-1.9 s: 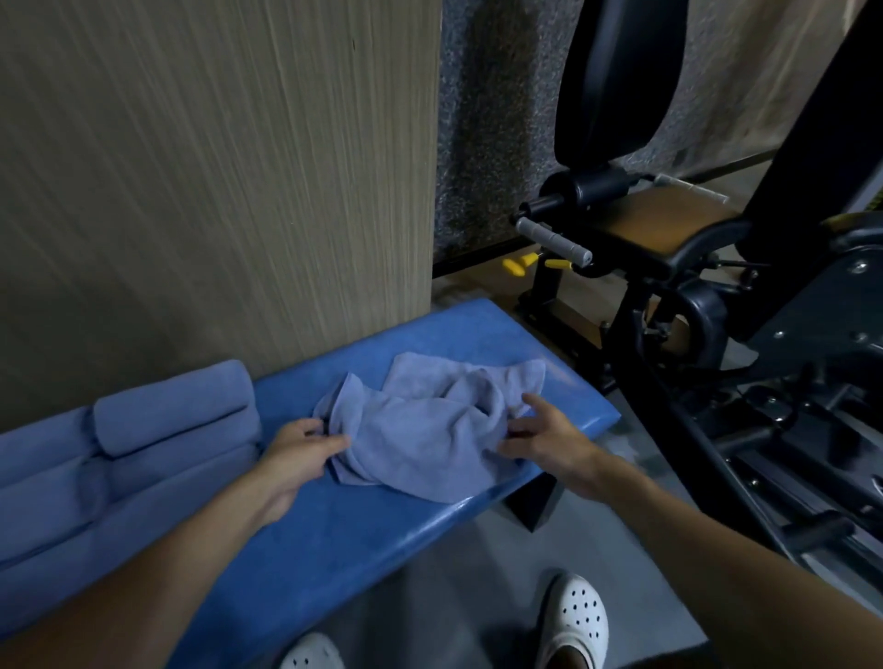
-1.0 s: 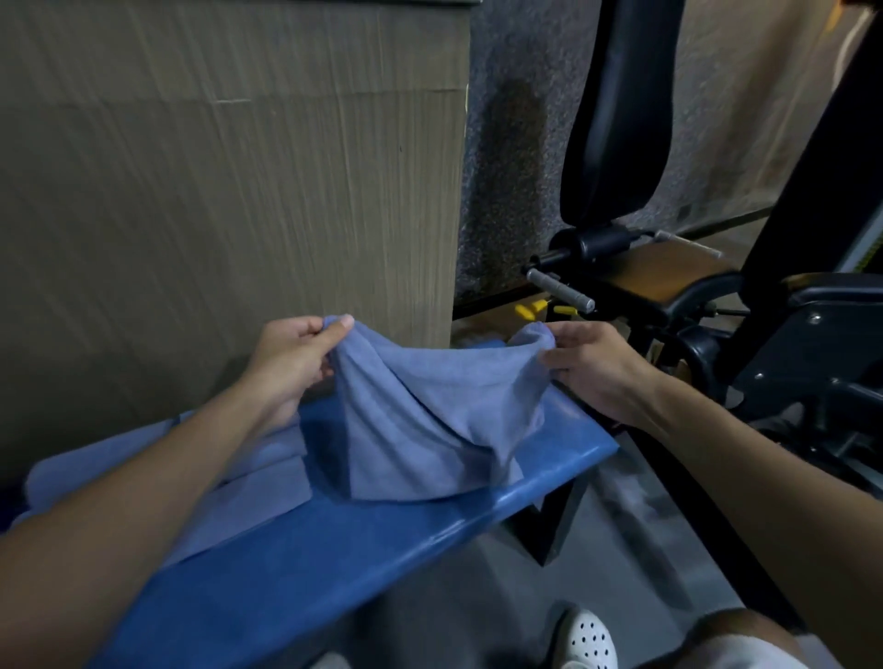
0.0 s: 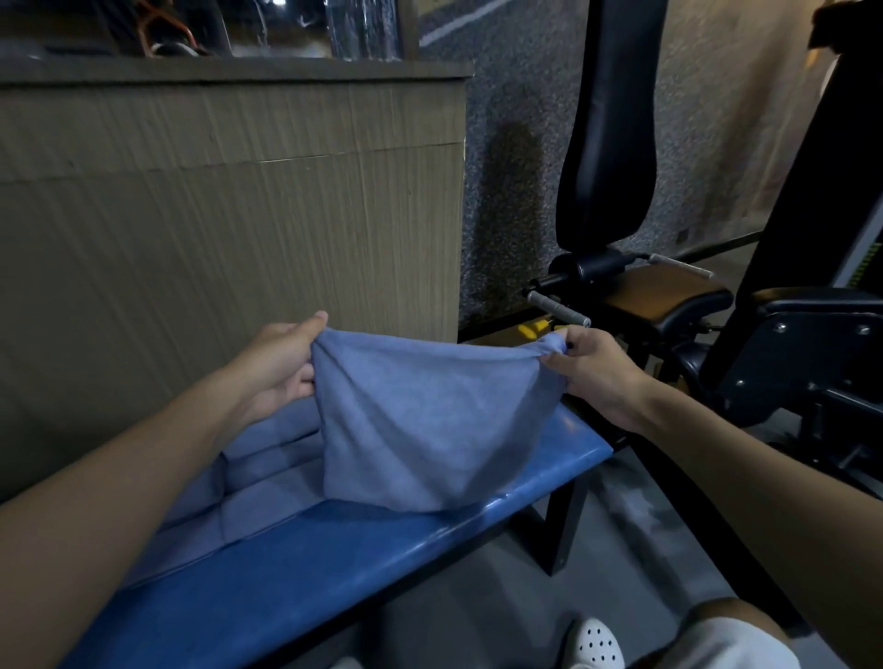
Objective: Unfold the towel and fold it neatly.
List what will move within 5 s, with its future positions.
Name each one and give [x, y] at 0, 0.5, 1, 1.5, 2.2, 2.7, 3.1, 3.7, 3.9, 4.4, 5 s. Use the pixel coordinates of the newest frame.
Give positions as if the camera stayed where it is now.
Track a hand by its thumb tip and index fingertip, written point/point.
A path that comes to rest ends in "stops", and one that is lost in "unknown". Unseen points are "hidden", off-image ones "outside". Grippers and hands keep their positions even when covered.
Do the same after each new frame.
light blue Yoga Fitness towel: [430, 421] [448, 410] [450, 388] [457, 401] [456, 317] [455, 478] [442, 479] [448, 484] stops
left hand: [334, 319]/[346, 337] [343, 323]/[338, 343] [329, 312]/[334, 316] [333, 325]/[322, 317] [345, 278]/[352, 279] [370, 474]/[370, 492] [420, 452]/[422, 438] [392, 409]/[379, 397] [395, 416]/[383, 414] [390, 410]/[391, 409] [386, 430]/[387, 430]
right hand: [540, 356]/[542, 359] [557, 332]/[550, 341] [583, 300]/[571, 313] [587, 318]/[600, 324] [575, 285]/[575, 290] [552, 481]/[548, 490] [497, 447]/[495, 439] [509, 409]/[514, 407] [507, 410]/[515, 398] [509, 417]/[512, 401] [524, 421]/[528, 426]

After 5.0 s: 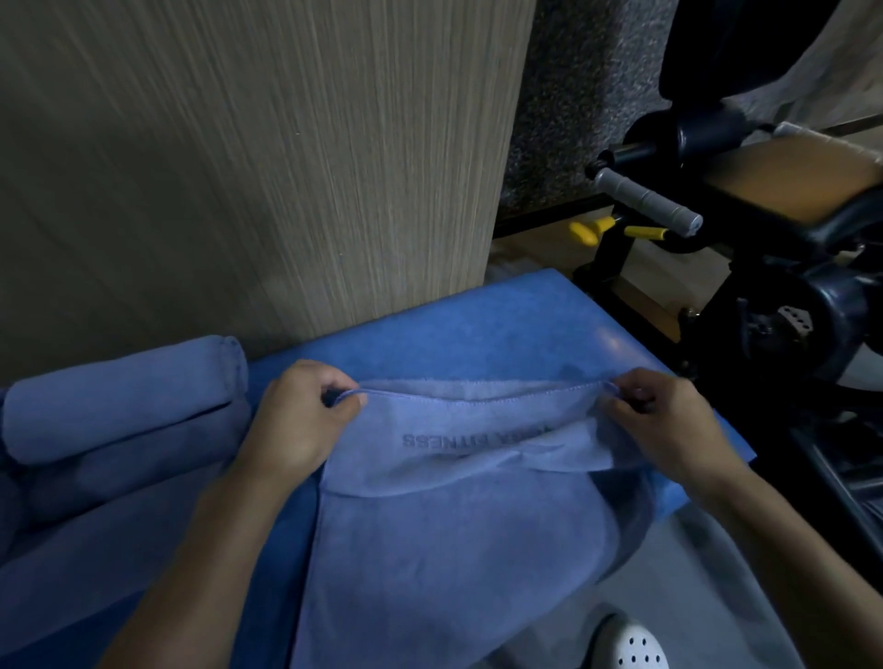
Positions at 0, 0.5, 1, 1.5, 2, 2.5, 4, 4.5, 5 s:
light blue Yoga Fitness towel: [466, 513] [471, 511] [475, 498] [544, 513] hidden hidden hidden hidden outside
left hand: [359, 399]/[360, 402] [375, 399]/[379, 401] [360, 355]/[368, 359] [230, 274]/[218, 250] unknown
right hand: [606, 398]/[616, 412] [595, 401]/[603, 401] [631, 368]/[638, 371] outside unknown

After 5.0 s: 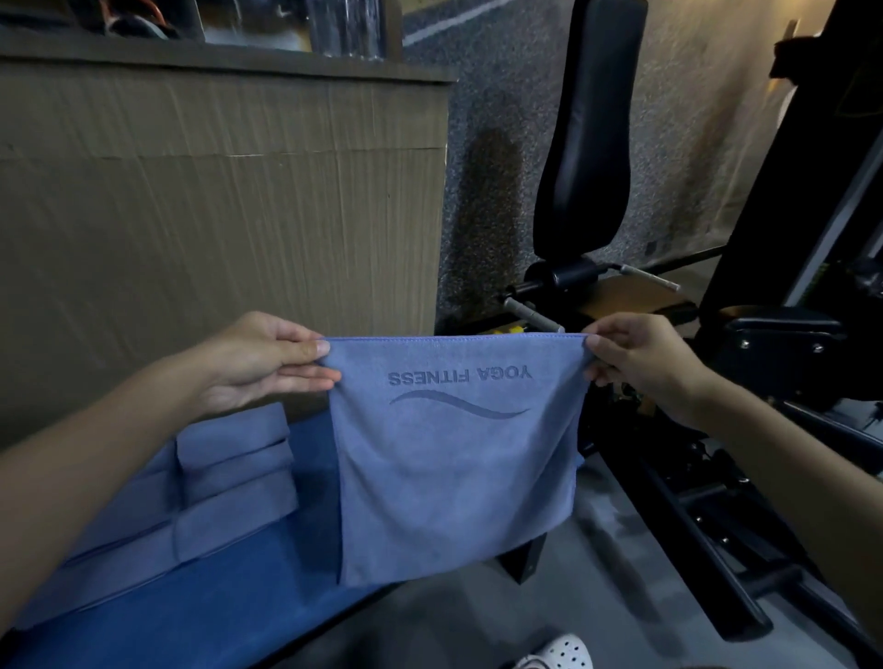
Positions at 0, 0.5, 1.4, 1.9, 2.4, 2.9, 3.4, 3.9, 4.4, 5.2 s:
light blue Yoga Fitness towel: [455, 452] [421, 338] [427, 472] [423, 472] [425, 467] [423, 463] [425, 465] [422, 466] [425, 469] [426, 473]
left hand: [327, 351]/[332, 353] [312, 323]/[317, 320] [338, 441]/[343, 435] [338, 435]/[338, 432] [345, 429]/[343, 430] [396, 464]/[401, 437] [398, 471]/[400, 439] [411, 459]/[411, 433] [388, 461]/[381, 430] [389, 459]/[382, 433]
right hand: [589, 339]/[583, 345] [530, 318]/[527, 322] [509, 430]/[504, 435] [496, 423]/[495, 423] [495, 421]/[495, 420] [505, 468]/[520, 464] [513, 477]/[517, 482] [433, 451]/[435, 436] [466, 450]/[478, 432] [471, 458]/[485, 447]

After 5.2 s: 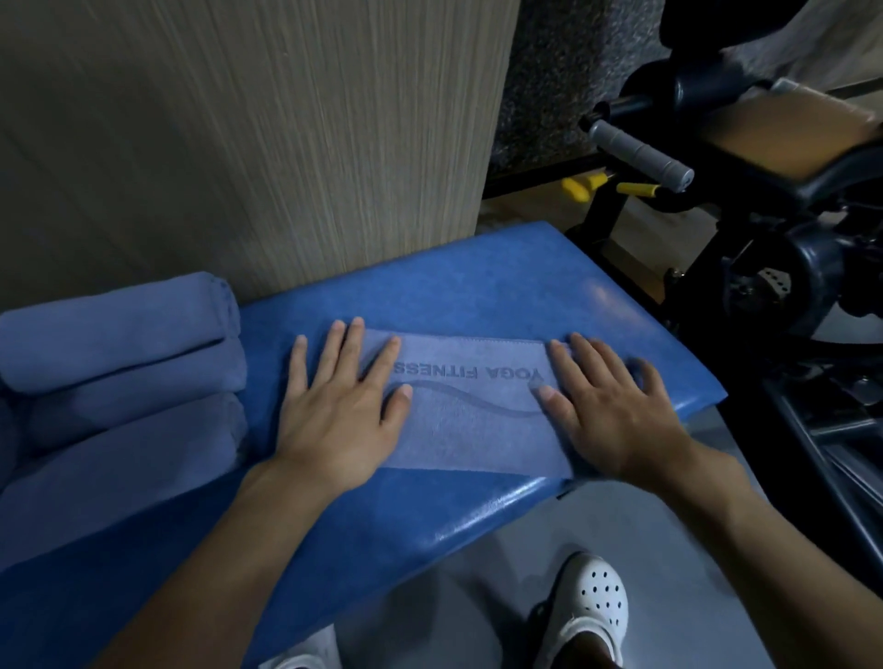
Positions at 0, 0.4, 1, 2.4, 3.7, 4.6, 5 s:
light blue Yoga Fitness towel: [466, 404] [465, 424] [449, 453] [458, 448] [462, 470] stops
left hand: [404, 383]/[393, 333] [432, 425]/[419, 369] [410, 404]/[421, 351] [395, 339]/[386, 333] [386, 389]/[411, 383] [422, 390]/[413, 375] [410, 395]/[413, 332]
right hand: [546, 388]/[562, 364] [522, 430]/[531, 400] [471, 452]/[490, 431] [479, 332]/[497, 324] [526, 390]/[521, 383] [492, 366]/[499, 348] [497, 369]/[491, 334]

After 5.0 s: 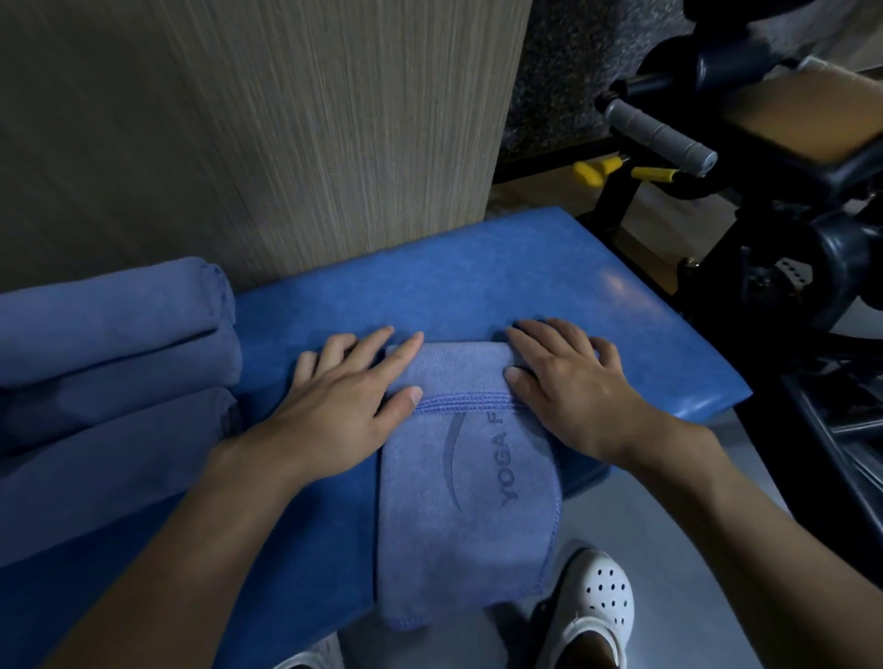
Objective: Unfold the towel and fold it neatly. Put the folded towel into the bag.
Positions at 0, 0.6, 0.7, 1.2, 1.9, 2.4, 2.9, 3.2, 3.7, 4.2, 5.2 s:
light blue Yoga Fitness towel: [468, 476] [466, 476] [466, 477] [471, 440] [472, 459] [471, 386] [475, 390] [477, 402] [422, 362] [200, 355] [178, 373]
left hand: [415, 391]/[418, 324] [423, 392]/[401, 356] [424, 390]/[400, 356] [428, 385]/[407, 350] [427, 435]/[419, 390] [418, 393]/[402, 364] [445, 395]/[407, 401] [460, 436]/[445, 373] [367, 405]/[319, 329] outside outside
right hand: [509, 364]/[502, 327] [508, 390]/[517, 342] [509, 395]/[514, 357] [505, 388]/[528, 351] [510, 428]/[511, 362] [518, 393]/[525, 353] [490, 424]/[524, 389] [496, 433]/[508, 350] [429, 397]/[473, 325] [97, 375]/[172, 326] outside

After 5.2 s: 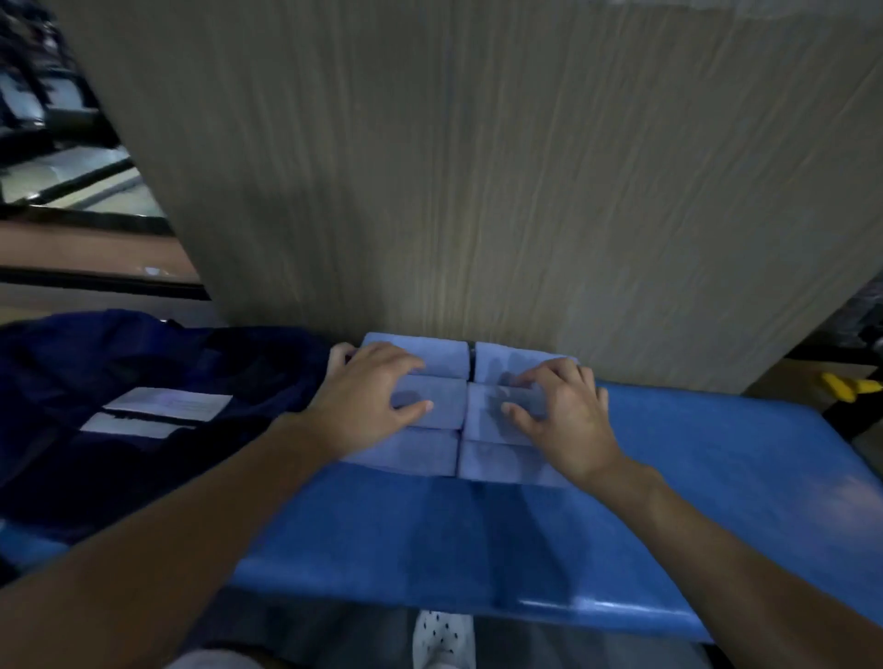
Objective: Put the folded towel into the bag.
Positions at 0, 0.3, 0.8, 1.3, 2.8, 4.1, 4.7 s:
light blue Yoga Fitness towel: [513, 412] [534, 418] stops
navy LVQUE duffel bag: [145, 421] [145, 421] [145, 421] [249, 453] [156, 513] [629, 433] [716, 493]
left hand: [430, 402]/[424, 368] [203, 376]/[209, 340] [34, 395]/[84, 347] [37, 385]/[69, 353] outside [549, 196]/[540, 217] [727, 330]/[708, 343]
right hand: [504, 402]/[515, 381] [330, 397]/[340, 378] [219, 434]/[250, 388] [247, 436]/[259, 419] [253, 406]/[246, 397] outside outside

